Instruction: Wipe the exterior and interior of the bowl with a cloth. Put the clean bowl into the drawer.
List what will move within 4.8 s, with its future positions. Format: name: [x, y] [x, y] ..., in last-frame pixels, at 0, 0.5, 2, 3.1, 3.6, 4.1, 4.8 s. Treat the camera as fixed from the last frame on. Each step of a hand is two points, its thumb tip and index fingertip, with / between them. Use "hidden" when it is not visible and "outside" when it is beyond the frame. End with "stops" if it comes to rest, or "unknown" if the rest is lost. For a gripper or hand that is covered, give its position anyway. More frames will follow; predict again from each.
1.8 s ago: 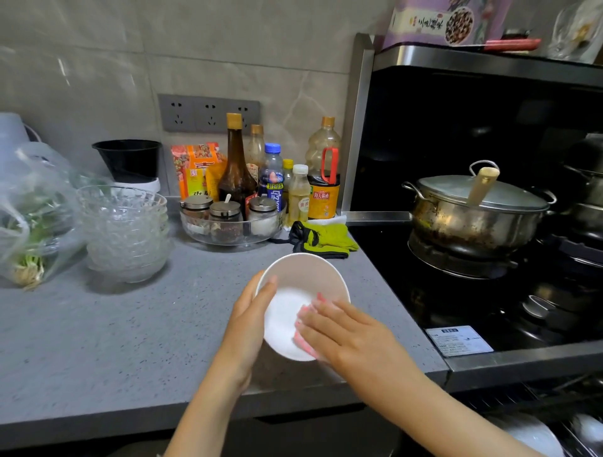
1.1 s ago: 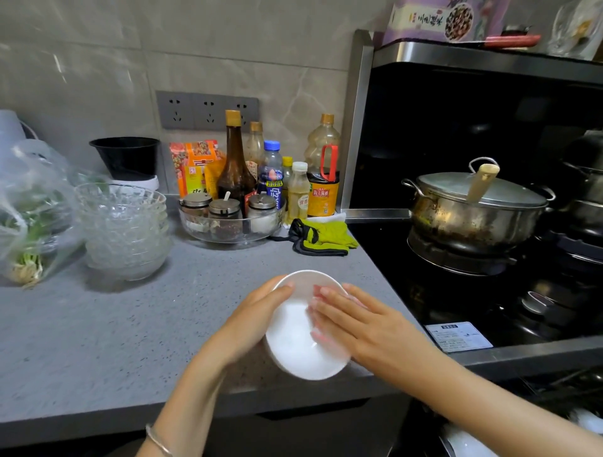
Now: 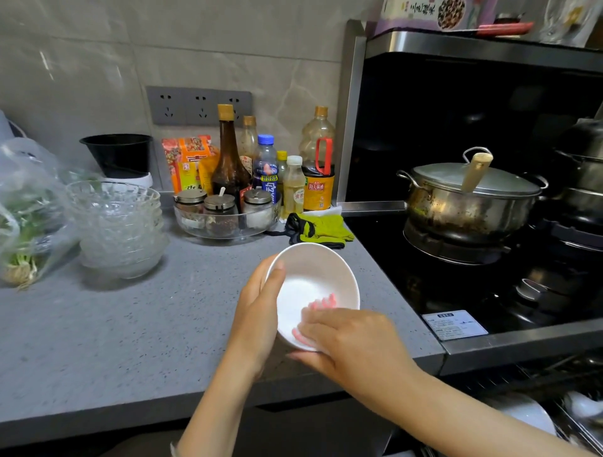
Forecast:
white ceramic bowl: [311, 297] [305, 292] [303, 262] [314, 252] [320, 261] [323, 286] outside
pink and white striped cloth: [317, 313] [311, 298] [366, 222] [346, 261] [363, 258] [377, 316] [419, 326]
left hand: [283, 259]/[298, 252] [273, 261]/[289, 252] [279, 236]/[298, 233] [288, 223]/[309, 221] [293, 227]/[306, 232] [297, 262]/[307, 257] [583, 352]/[591, 364]
right hand: [290, 352]/[301, 339] [307, 344]/[307, 309] [360, 218]/[333, 203] [350, 269]/[343, 230] [366, 266]/[349, 241] [382, 332]/[379, 288] outside

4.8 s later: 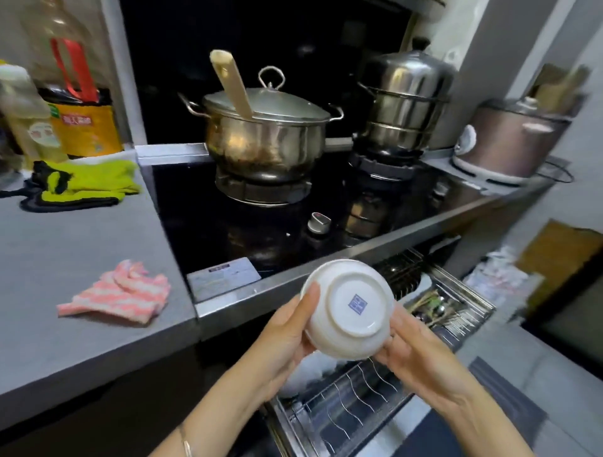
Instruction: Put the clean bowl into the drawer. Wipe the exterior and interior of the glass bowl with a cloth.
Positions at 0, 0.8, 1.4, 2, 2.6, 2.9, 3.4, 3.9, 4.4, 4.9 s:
white ceramic bowl: [348, 309] [380, 312] [363, 323] [355, 325] [358, 330] [358, 330] [358, 330] [358, 330] hidden hidden
pink and white striped cloth: [121, 294] [121, 294] [121, 294] [121, 294] [121, 294] [121, 294] [121, 294] [101, 292] outside outside
left hand: [322, 281]/[341, 287] [362, 342]/[351, 312] [353, 362]/[348, 335] [355, 360]/[351, 337] [367, 347]/[366, 320] [396, 332]/[394, 308] [174, 304]/[189, 258] [19, 328]/[69, 272] outside outside
right hand: [386, 324]/[355, 293] [382, 288]/[377, 295] [357, 315]/[353, 315] [352, 322]/[351, 316] [382, 316]/[378, 312] [408, 315]/[399, 303] [211, 296]/[206, 258] [109, 296]/[136, 295] outside outside

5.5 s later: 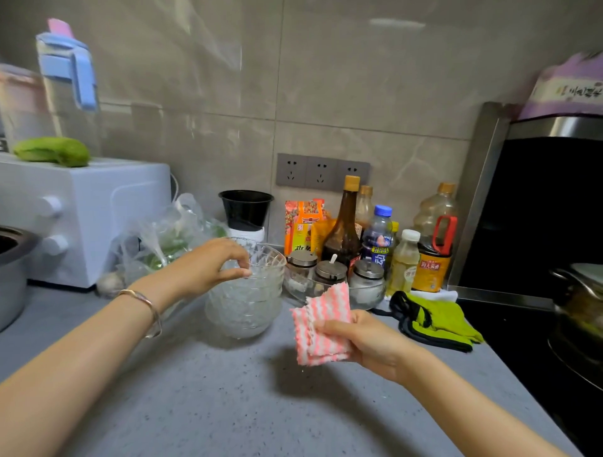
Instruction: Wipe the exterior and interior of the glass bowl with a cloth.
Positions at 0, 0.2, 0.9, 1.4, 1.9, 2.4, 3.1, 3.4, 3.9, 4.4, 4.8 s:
pink and white striped cloth: [322, 325] [331, 325] [484, 322] [506, 353] [487, 356] [524, 401] [486, 378] [514, 364] [487, 353] [520, 390] [481, 387]
clear patterned glass bowl: [247, 264] [249, 252] [453, 342] [505, 416] [485, 419] [508, 443] [470, 419] [481, 423] [492, 430] outside [459, 435]
left hand: [252, 273]/[247, 274] [260, 262]/[248, 263] [449, 316]/[432, 341] [444, 337]/[471, 389] [431, 348]/[467, 395] [470, 377]/[457, 436] [418, 334]/[454, 413] [411, 341]/[451, 421] [407, 342]/[446, 436] [502, 366]/[490, 441] [413, 337]/[456, 400]
right hand: [313, 328]/[309, 328] [322, 326]/[316, 326] [480, 312]/[456, 289] [519, 350]/[486, 317] [495, 367]/[459, 331] [508, 346]/[504, 401] [493, 398]/[463, 343] [532, 373]/[501, 329] [500, 341]/[459, 324] [489, 351]/[551, 428] [481, 403]/[446, 346]

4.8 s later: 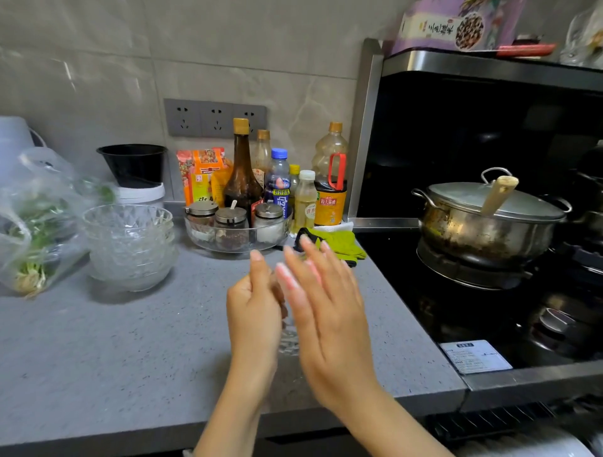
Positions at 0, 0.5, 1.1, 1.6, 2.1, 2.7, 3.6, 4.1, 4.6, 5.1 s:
pink and white striped cloth: [306, 275] [291, 270] [339, 288] [299, 274] [286, 271] [350, 297] [334, 256] [335, 250] [357, 283] [323, 290]
clear patterned glass bowl: [292, 314] [296, 328] [311, 321] [289, 309] [297, 310] [307, 312] [310, 298] [305, 300] [319, 291] [308, 293]
left hand: [259, 248]/[296, 291] [265, 250]/[308, 282] [284, 249]/[300, 306] [253, 248]/[292, 302] [260, 253]/[306, 291] [264, 248]/[275, 304] [260, 254]/[280, 303] [254, 252]/[263, 302] [276, 249]/[295, 256] [305, 311]/[301, 261]
right hand: [295, 284]/[277, 248] [297, 274]/[274, 251] [326, 249]/[354, 292] [298, 283]/[280, 245] [291, 277]/[268, 252] [340, 239]/[332, 294] [340, 251]/[316, 226] [336, 236]/[314, 226] [372, 237]/[350, 287] [330, 276]/[317, 307]

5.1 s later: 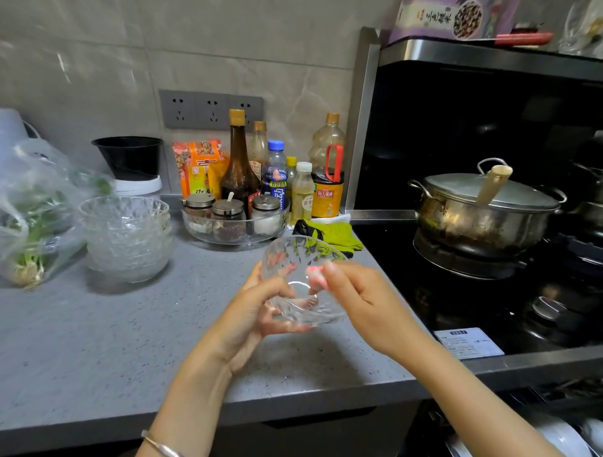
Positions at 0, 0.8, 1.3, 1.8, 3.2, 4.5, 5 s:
pink and white striped cloth: [318, 278] [276, 340] [278, 336] [290, 333] [297, 338] [293, 342] [303, 333]
clear patterned glass bowl: [303, 281] [299, 295] [295, 298] [293, 304] [298, 307] [311, 296] [310, 299]
left hand: [300, 298]/[297, 251] [262, 268]/[278, 257] [254, 279]/[271, 259] [259, 277]/[276, 260] [270, 289]/[287, 273] [285, 283]/[297, 266] [280, 282]/[296, 268]
right hand: [324, 264]/[312, 295] [278, 347]/[263, 311] [284, 345]/[266, 322] [292, 351]/[273, 333] [299, 340]/[286, 333] [297, 343]/[280, 328] [310, 343]/[292, 324]

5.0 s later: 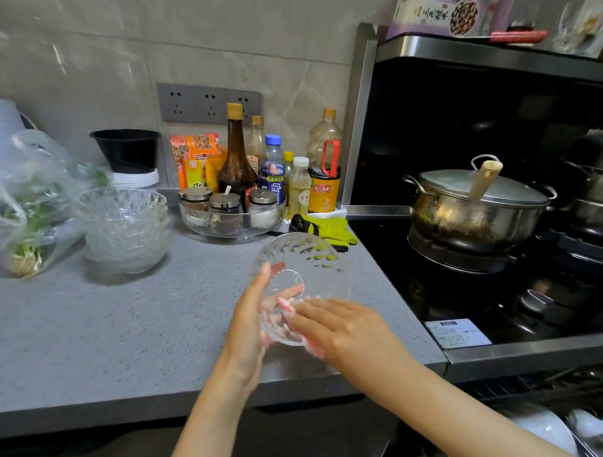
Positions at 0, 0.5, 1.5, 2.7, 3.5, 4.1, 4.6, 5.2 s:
pink and white striped cloth: [297, 320] [290, 334] [311, 314] [352, 257] [366, 234] [318, 235] [330, 228] [372, 315]
clear patterned glass bowl: [303, 287] [308, 290] [313, 305] [313, 251] [290, 259] [296, 260] [305, 271] [311, 286]
left hand: [274, 270]/[291, 258] [286, 270]/[289, 252] [284, 276]/[303, 263] [258, 234]/[307, 246] [263, 232]/[277, 227] [281, 235]/[294, 229] [289, 243]/[304, 238] [289, 263]/[295, 256]
right hand: [303, 330]/[286, 312] [289, 332]/[264, 315] [287, 359]/[310, 295] [311, 281]/[317, 262] [345, 231]/[349, 204] [315, 252]/[310, 206] [328, 245]/[311, 215] [376, 309]/[359, 294]

